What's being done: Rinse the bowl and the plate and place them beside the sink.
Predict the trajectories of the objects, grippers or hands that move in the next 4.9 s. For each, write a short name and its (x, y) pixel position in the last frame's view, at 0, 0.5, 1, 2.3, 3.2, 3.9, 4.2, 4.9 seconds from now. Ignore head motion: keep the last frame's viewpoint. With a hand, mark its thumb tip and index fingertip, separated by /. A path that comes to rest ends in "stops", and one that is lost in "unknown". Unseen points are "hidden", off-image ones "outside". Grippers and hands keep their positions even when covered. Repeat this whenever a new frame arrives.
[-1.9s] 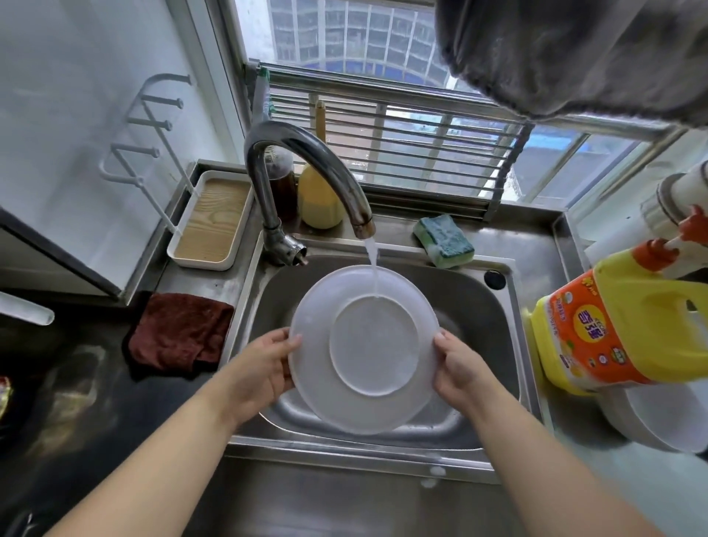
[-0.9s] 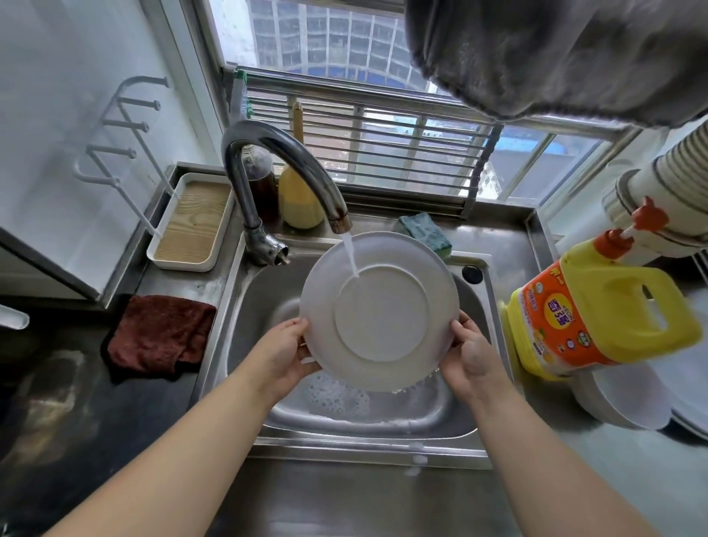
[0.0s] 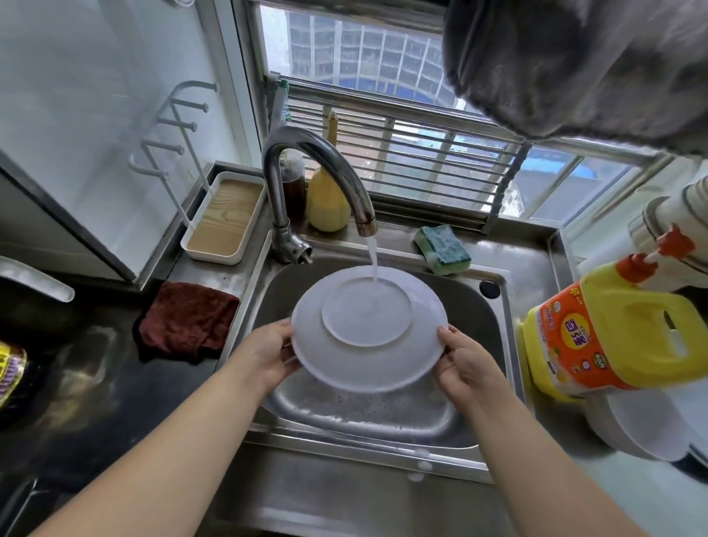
white plate: (370, 328) (400, 307) (365, 318) (387, 334) (363, 298) (400, 346) (414, 345) (431, 375)
left hand: (302, 329)/(314, 322) (332, 300)/(340, 282) (313, 290)/(344, 323) (328, 351)/(335, 351) (310, 303)/(309, 276) (343, 399)/(346, 391) (370, 412)/(379, 415) (343, 384)/(348, 383)
right hand: (432, 326)/(420, 319) (456, 340)/(450, 327) (418, 323)/(404, 321) (442, 333)/(439, 332) (407, 331)/(394, 324) (450, 320)/(449, 333) (444, 296)/(452, 311) (494, 381)/(485, 380)

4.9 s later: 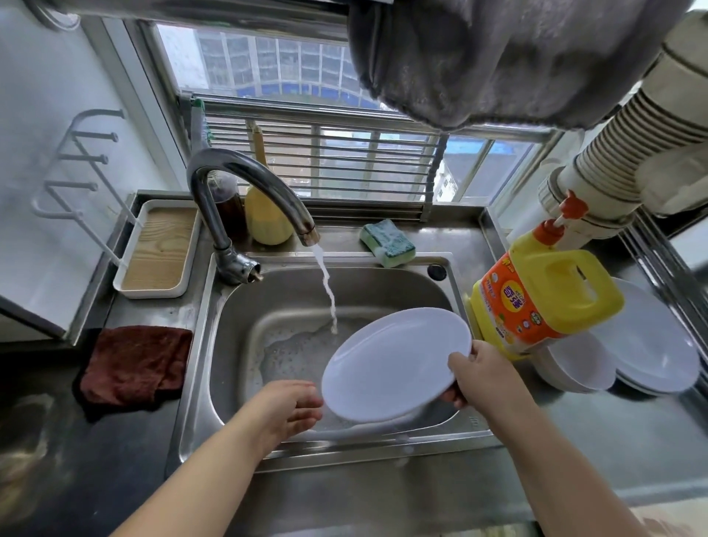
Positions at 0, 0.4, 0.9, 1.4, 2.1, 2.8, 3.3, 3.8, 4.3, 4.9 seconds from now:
white plate: (396, 364) (403, 366) (400, 373) (406, 371) (409, 368) (527, 446) outside (645, 333) (636, 333) (633, 338)
small white bowl: (576, 362) (576, 362) (576, 362) (576, 362) (576, 362) (576, 362) (576, 362) (584, 357) (589, 360) (641, 327)
left hand: (316, 392)/(321, 390) (262, 286)/(273, 301) (247, 257)/(267, 276) (252, 259)/(271, 276) (349, 392)/(351, 404) (447, 441)/(436, 447) (603, 384)/(610, 385) (562, 367)/(542, 373) (547, 381)/(530, 356) (583, 344)/(576, 331)
right hand: (452, 356)/(445, 357) (446, 367)/(449, 355) (443, 378)/(446, 365) (451, 376)/(452, 367) (459, 360)/(460, 356) (628, 482)/(643, 498) outside (683, 382)/(679, 370) (678, 385)/(684, 388) (658, 385)/(652, 393)

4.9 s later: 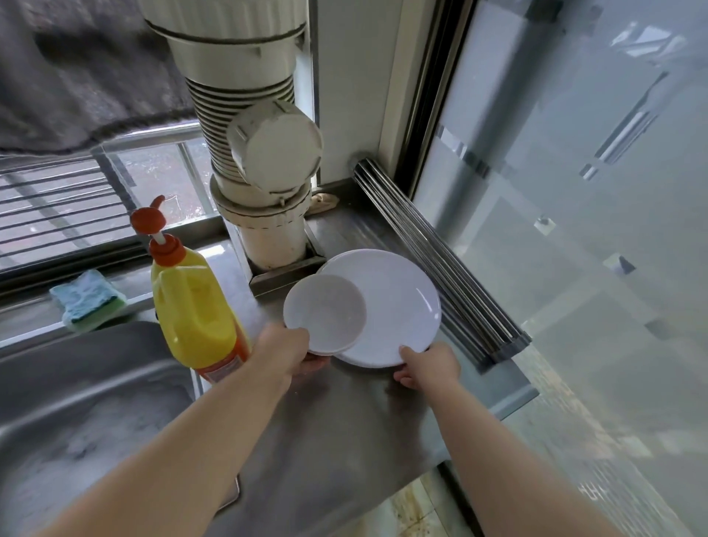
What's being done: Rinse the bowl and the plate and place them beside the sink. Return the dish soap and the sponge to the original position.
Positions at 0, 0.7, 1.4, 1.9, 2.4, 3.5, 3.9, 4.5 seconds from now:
small white bowl: (324, 313) (372, 296) (309, 311) hidden hidden hidden hidden hidden
yellow dish soap jug: (197, 313) (197, 313) (197, 313) (192, 320) (114, 261) outside outside outside
green sponge: (88, 300) (88, 300) (88, 300) (88, 300) (88, 300) outside outside outside
left hand: (304, 344)/(304, 329) (359, 297)/(346, 307) (112, 430)/(115, 435) outside outside/(15, 311) outside outside outside
right hand: (405, 350)/(408, 358) (410, 320)/(407, 328) (244, 321)/(235, 331) (171, 291)/(214, 280) (78, 216)/(114, 197) outside outside outside

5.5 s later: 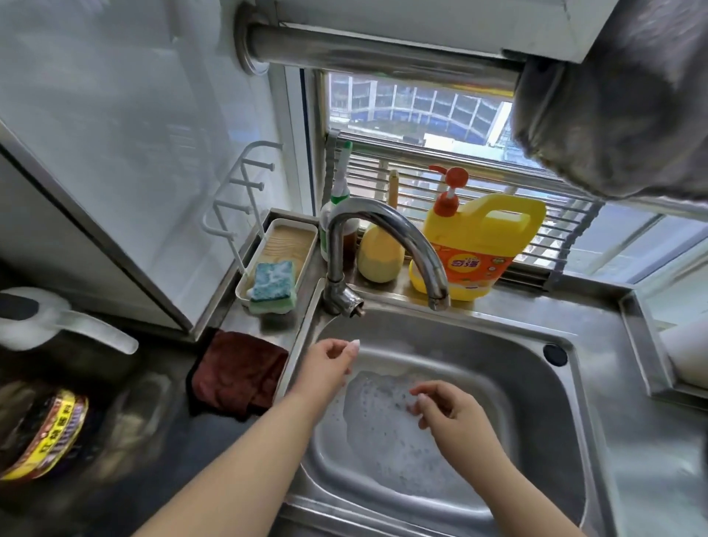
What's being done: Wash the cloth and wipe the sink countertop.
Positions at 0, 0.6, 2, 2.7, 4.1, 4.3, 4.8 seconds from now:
dark red cloth: (239, 373) (239, 373) (239, 373) (243, 365) (426, 369) (419, 383) (420, 378)
left hand: (358, 343)/(356, 353) (362, 308)/(358, 318) (423, 349)/(426, 352) (268, 386)/(250, 362) (426, 325)/(422, 350) (424, 337)/(444, 356) (436, 316)/(451, 360)
right hand: (421, 400)/(409, 397) (457, 420)/(445, 418) (416, 346)/(404, 348) (384, 410)/(376, 420) (411, 350)/(426, 384) (435, 324)/(425, 355) (398, 358)/(414, 383)

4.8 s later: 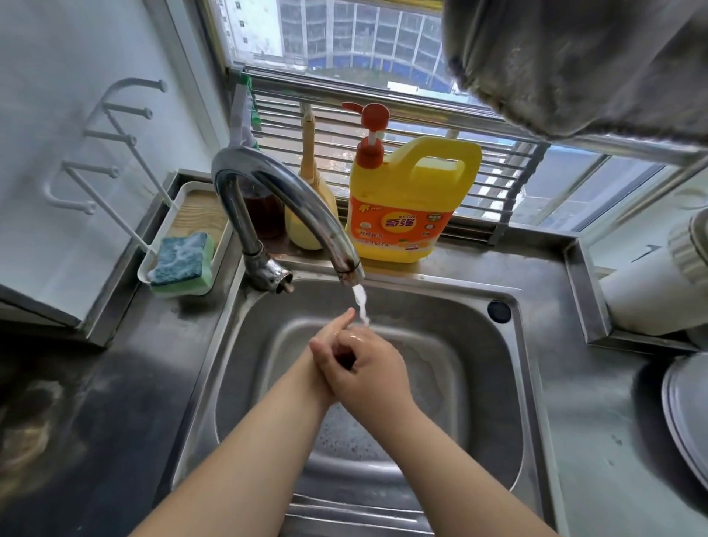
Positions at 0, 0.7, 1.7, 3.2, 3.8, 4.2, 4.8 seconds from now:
dark red cloth: (345, 359) (383, 402) (378, 389) (396, 384) (389, 388) (397, 378) (388, 384)
left hand: (361, 287)/(379, 336) (280, 265)/(304, 285) (376, 379)/(393, 358) (385, 386)/(388, 388) (375, 396)/(378, 392) (388, 378)/(386, 370) (384, 407)/(386, 401)
right hand: (317, 341)/(339, 365) (378, 339)/(378, 376) (395, 390)/(387, 326) (390, 397)/(386, 386) (388, 394)/(387, 388) (387, 394)/(382, 384) (407, 379)/(399, 360)

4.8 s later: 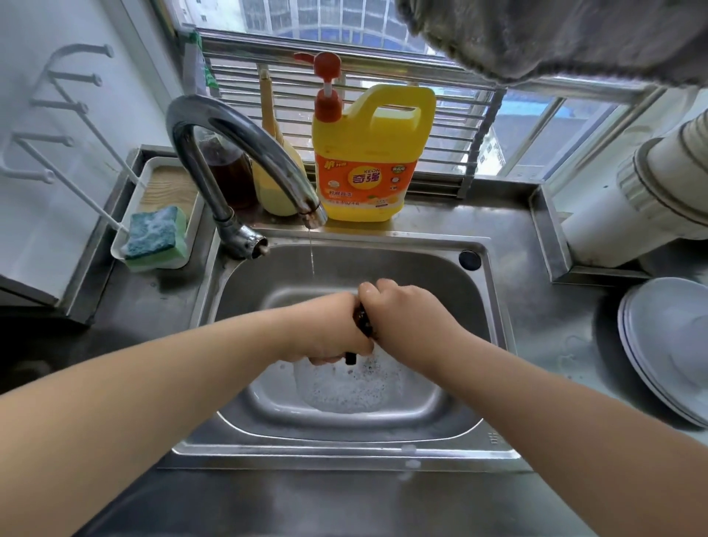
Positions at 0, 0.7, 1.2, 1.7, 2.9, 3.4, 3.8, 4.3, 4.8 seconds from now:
dark red cloth: (361, 321) (374, 316) (350, 323) (354, 345) (356, 341) (370, 333) (366, 352) (357, 353) (362, 359)
left hand: (361, 347)/(362, 341) (362, 326)/(362, 316) (366, 361)/(341, 340) (338, 341)/(346, 326) (346, 336)/(353, 318) (337, 340)/(351, 325) (341, 345)/(363, 331) (371, 377)/(367, 374) (350, 350)/(357, 337)
right hand: (382, 323)/(373, 305) (361, 339)/(360, 321) (376, 324)/(368, 312) (355, 370)/(356, 368) (358, 351)/(362, 358) (361, 361)/(364, 359) (361, 380)/(362, 381) (379, 351)/(361, 312) (369, 365)/(373, 375)

